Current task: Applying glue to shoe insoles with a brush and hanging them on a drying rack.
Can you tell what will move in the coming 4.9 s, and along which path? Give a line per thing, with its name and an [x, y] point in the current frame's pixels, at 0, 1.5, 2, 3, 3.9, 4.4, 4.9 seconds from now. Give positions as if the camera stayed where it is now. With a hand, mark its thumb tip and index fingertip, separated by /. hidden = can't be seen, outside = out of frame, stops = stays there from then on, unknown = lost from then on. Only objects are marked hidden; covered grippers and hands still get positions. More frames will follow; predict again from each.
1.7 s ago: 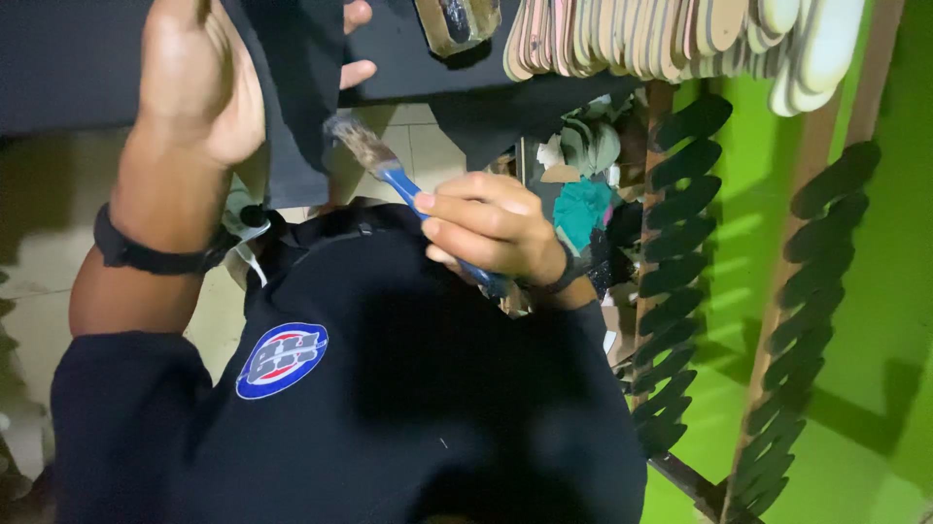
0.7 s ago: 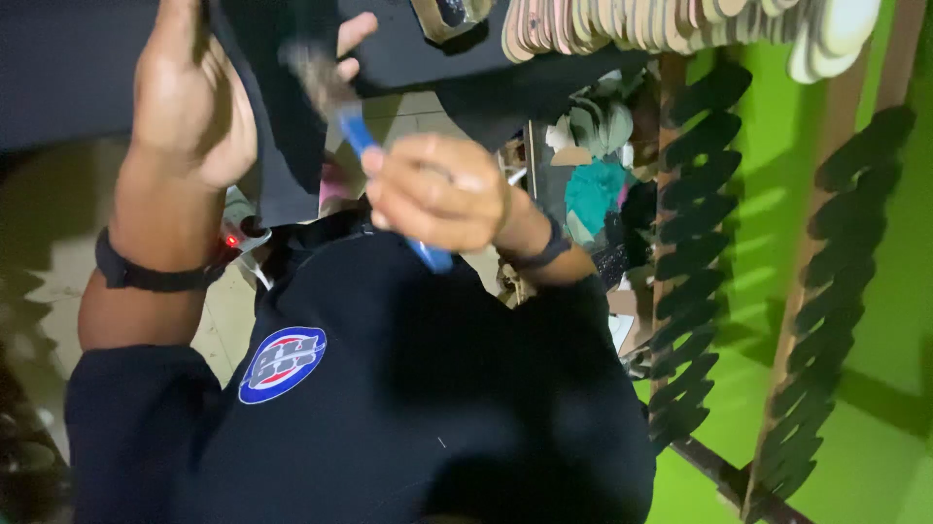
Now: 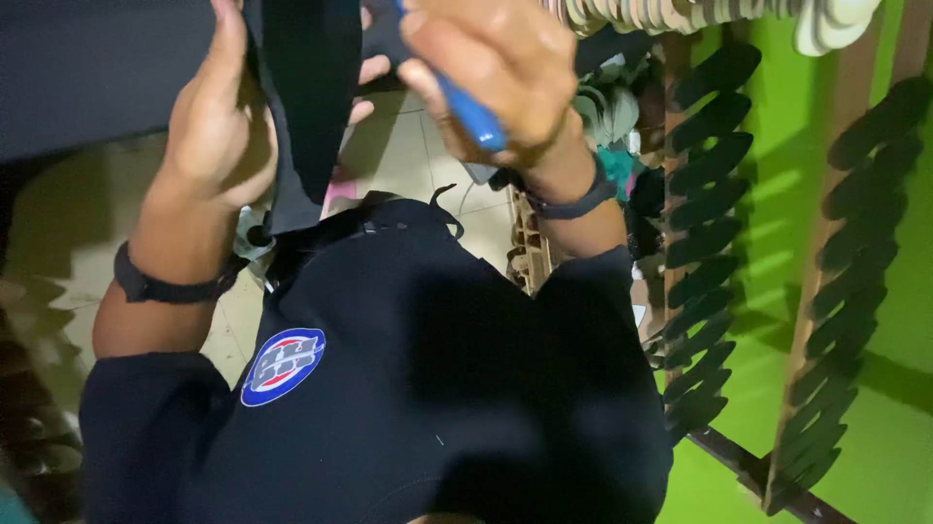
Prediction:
blue-handled glue brush: [423, 51] [378, 144] [397, 115] [432, 102] hidden hidden hidden
black insole with square heel: [309, 95] [291, 87] [300, 101] [332, 92] [340, 95] [346, 96] [345, 100]
left hand: outside [184, 3]/[277, 17] [192, 19]/[269, 2] [261, 31]/[328, 27] [278, 52]/[345, 37] [285, 56]/[348, 49] [285, 61]/[350, 51]
right hand: [409, 46]/[423, 21] [367, 188]/[375, 170] [382, 163]/[398, 139] [438, 137]/[440, 110] unknown

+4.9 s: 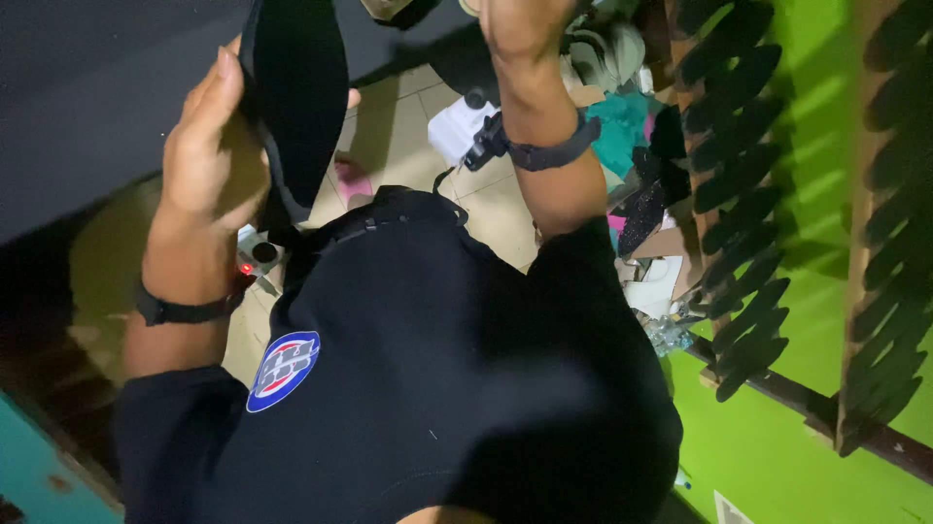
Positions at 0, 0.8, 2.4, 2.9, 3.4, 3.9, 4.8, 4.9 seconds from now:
blue-handled glue brush: hidden hidden hidden outside [415, 27] stops
black insole with square heel: [297, 90] [299, 99] [263, 87] [273, 79] [287, 97] [485, 137] [703, 30] [712, 17]
left hand: [221, 57]/[295, 34] [225, 67]/[282, 35] [160, 17]/[250, 13] [191, 9]/[281, 5] [242, 67]/[283, 46] [479, 103]/[502, 70] outside outside

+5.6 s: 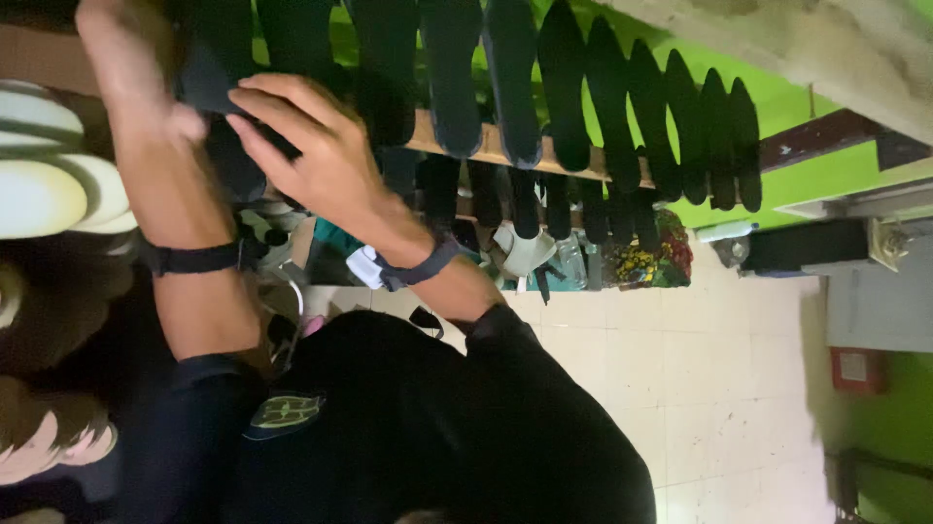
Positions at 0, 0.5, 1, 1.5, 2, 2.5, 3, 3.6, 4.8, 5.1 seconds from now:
black insole with square heel: [216, 44] [192, 18] [206, 15] outside stops
left hand: outside outside outside [184, 19]/outside [307, 189]/[301, 170] [152, 487]/[155, 469] outside outside outside outside
right hand: [237, 123]/[236, 92] [224, 102]/[220, 73] [243, 121]/[230, 97] [286, 180]/[291, 134] [454, 253]/[452, 232] [414, 308]/[411, 296] [264, 410]/[245, 395] [218, 485]/[187, 489] outside outside

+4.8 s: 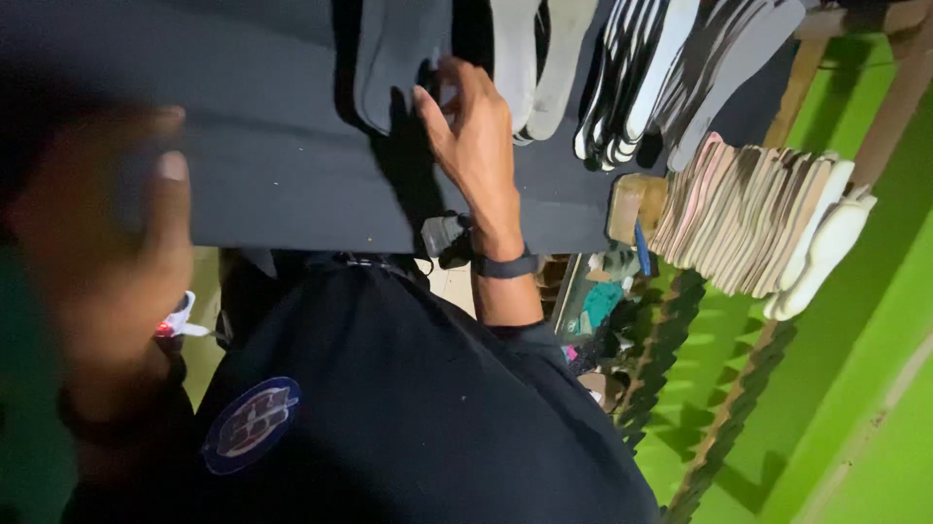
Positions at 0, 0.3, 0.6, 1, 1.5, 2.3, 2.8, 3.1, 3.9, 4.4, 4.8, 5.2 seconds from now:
blue-handled glue brush: [639, 236] [639, 236] [639, 236] [639, 236] [639, 236] [555, 154] [598, 174] [593, 184] [568, 195] [516, 222] [487, 265] [557, 192]
black insole with rounded heel: [405, 44] [402, 36] [388, 34] [414, 44] [358, 134] [590, 193] [612, 239] stops
left hand: [166, 169]/[160, 141] [161, 139]/[159, 115] [195, 128]/[185, 105] [204, 125]/[199, 108] [351, 144]/[338, 64] [601, 203]/[575, 165] [618, 230]/[610, 204] [628, 214]/[624, 203] [618, 201]/[634, 213] [626, 195]/[641, 195] [612, 204]/[633, 192] [619, 194]/[635, 197]
right hand: [417, 99]/[438, 76] [365, 79]/[438, 37] [362, 90]/[423, 27] [385, 116]/[431, 59] [397, 230]/[413, 158] [604, 224]/[628, 203] [695, 240]/[694, 229] [676, 235]/[683, 224] [691, 295]/[721, 289] [620, 310]/[648, 310] [593, 334]/[613, 333] [671, 283]/[709, 288]

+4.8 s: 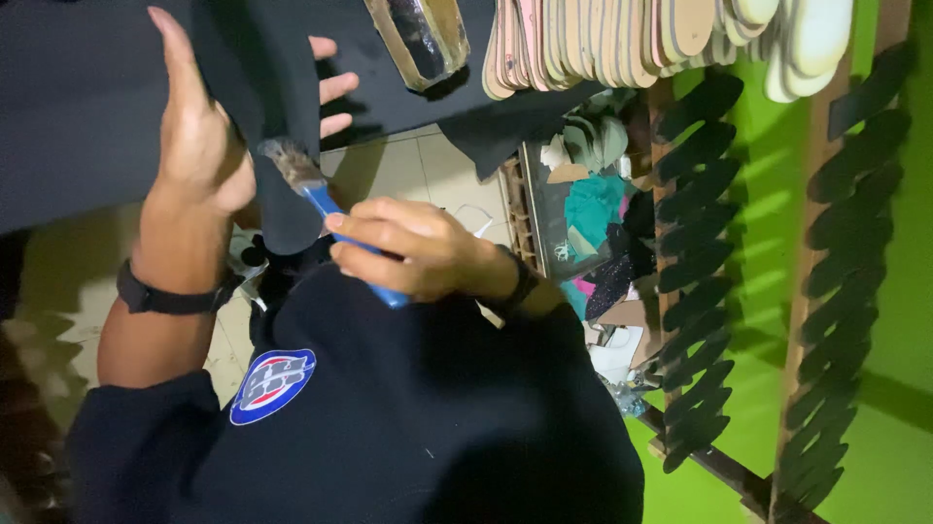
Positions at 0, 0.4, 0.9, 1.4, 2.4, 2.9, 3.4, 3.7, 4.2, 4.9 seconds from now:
blue-handled glue brush: [332, 215] [366, 97] [318, 194] [381, 103] [400, 106] [357, 165] [320, 179] [367, 127] [341, 215] [331, 203]
black insole with rounded heel: [270, 102] [293, 104] [245, 97] [286, 111] [306, 113] [286, 105] [287, 112] [291, 118] [279, 115] [257, 103]
left hand: [143, 50]/[301, 32] [185, 32]/[325, 40] [113, 38]/[271, 8] [183, 23]/[326, 35] [233, 46]/[347, 52] [187, 19]/[326, 33] [198, 28]/[321, 39] [226, 35]/[320, 61] [204, 30]/[308, 33] [130, 11]/[302, 22]
right hand: [346, 258]/[342, 247] [365, 141]/[376, 122] [325, 236]/[332, 231] [388, 148]/[406, 128] [404, 155]/[423, 139] [374, 206]/[379, 194] [333, 206]/[345, 209] [388, 183]/[399, 166] [368, 250]/[370, 240] [366, 241]/[366, 226]

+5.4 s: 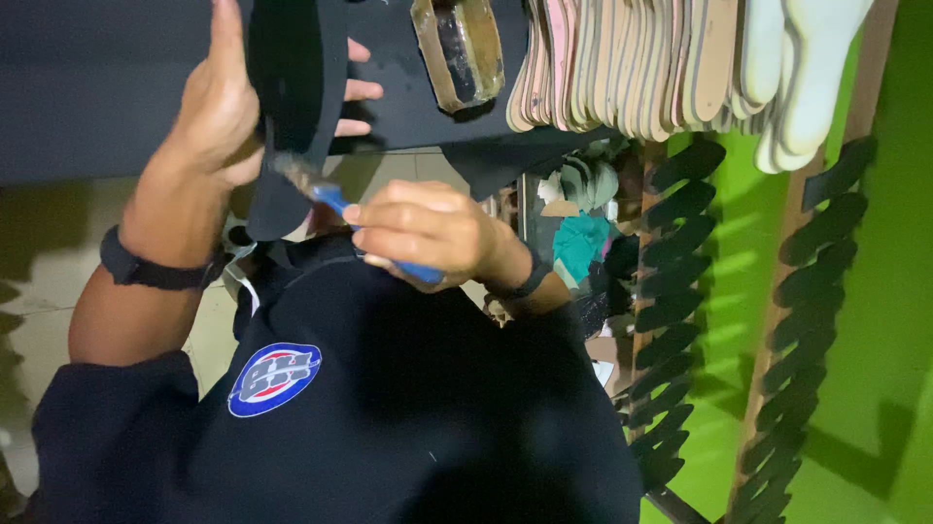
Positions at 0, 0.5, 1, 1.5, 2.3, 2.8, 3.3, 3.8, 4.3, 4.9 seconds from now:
blue-handled glue brush: [350, 213] [334, 191] [330, 166] [360, 162] [315, 196] [344, 173] [347, 166] [353, 176] [352, 207] [367, 229]
black insole with rounded heel: [294, 87] [286, 81] [289, 82] [270, 90] [267, 82] [261, 82] [265, 82] [271, 87] [270, 80] [284, 94]
left hand: outside/[339, 29] outside/[330, 10] outside outside outside outside outside outside/[256, 5] outside [143, 14]/[226, 27]
right hand: [362, 239]/[364, 225] [340, 228]/[350, 221] [351, 211]/[354, 200] [375, 216]/[381, 202] [330, 241]/[338, 233] [363, 212]/[367, 206] [364, 208]/[368, 193] [369, 220]/[371, 203] [364, 246]/[361, 227] [383, 260]/[384, 247]

